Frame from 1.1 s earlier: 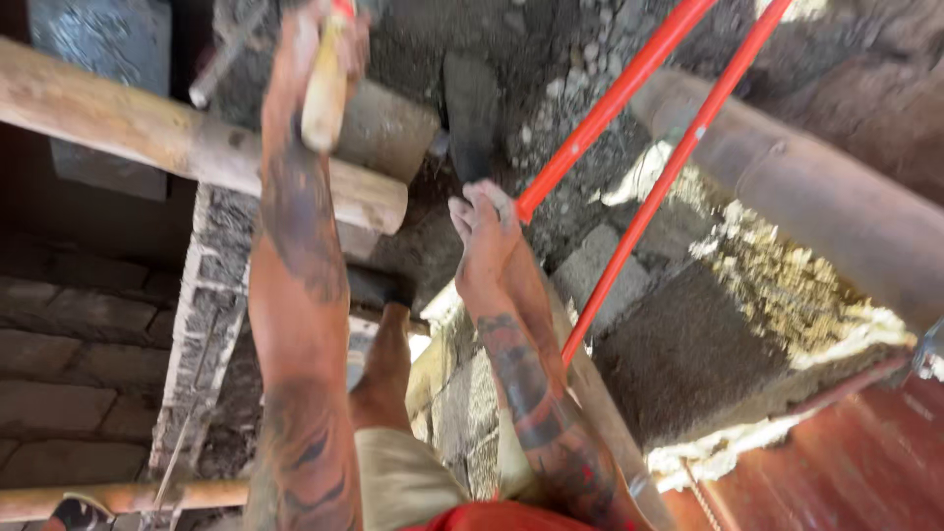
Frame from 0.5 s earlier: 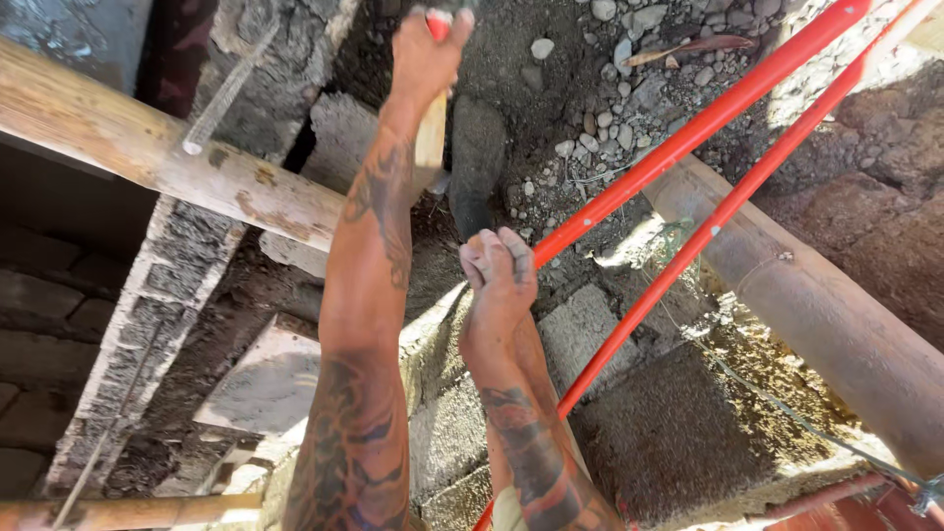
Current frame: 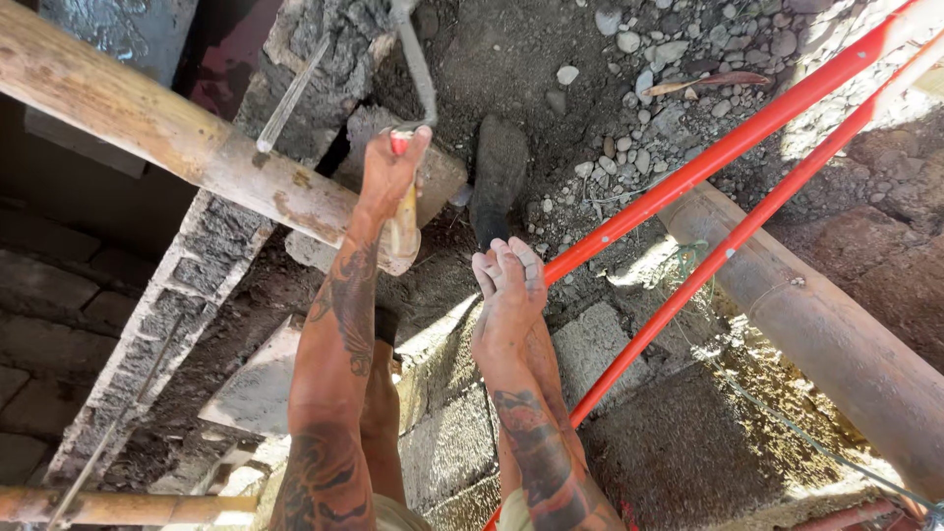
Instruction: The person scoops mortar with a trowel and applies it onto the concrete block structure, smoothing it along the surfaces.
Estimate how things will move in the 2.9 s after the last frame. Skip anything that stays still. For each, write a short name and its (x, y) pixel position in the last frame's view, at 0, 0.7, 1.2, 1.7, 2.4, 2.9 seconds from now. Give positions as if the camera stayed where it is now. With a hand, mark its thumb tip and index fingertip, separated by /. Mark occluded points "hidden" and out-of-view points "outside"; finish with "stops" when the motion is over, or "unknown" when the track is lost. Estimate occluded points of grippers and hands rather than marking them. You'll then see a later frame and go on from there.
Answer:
wooden-handled trowel: (413, 125) (437, 103) (441, 137) (310, 433) (219, 500) outside
left hand: (424, 127)/(427, 137) (449, 91)/(448, 106) (450, 130)/(447, 161) (329, 463)/(311, 447) (239, 503)/(237, 503) outside
right hand: (510, 256)/(514, 244) (503, 256)/(508, 244) (512, 258)/(515, 248) (392, 362)/(396, 356) (210, 480)/outside unknown

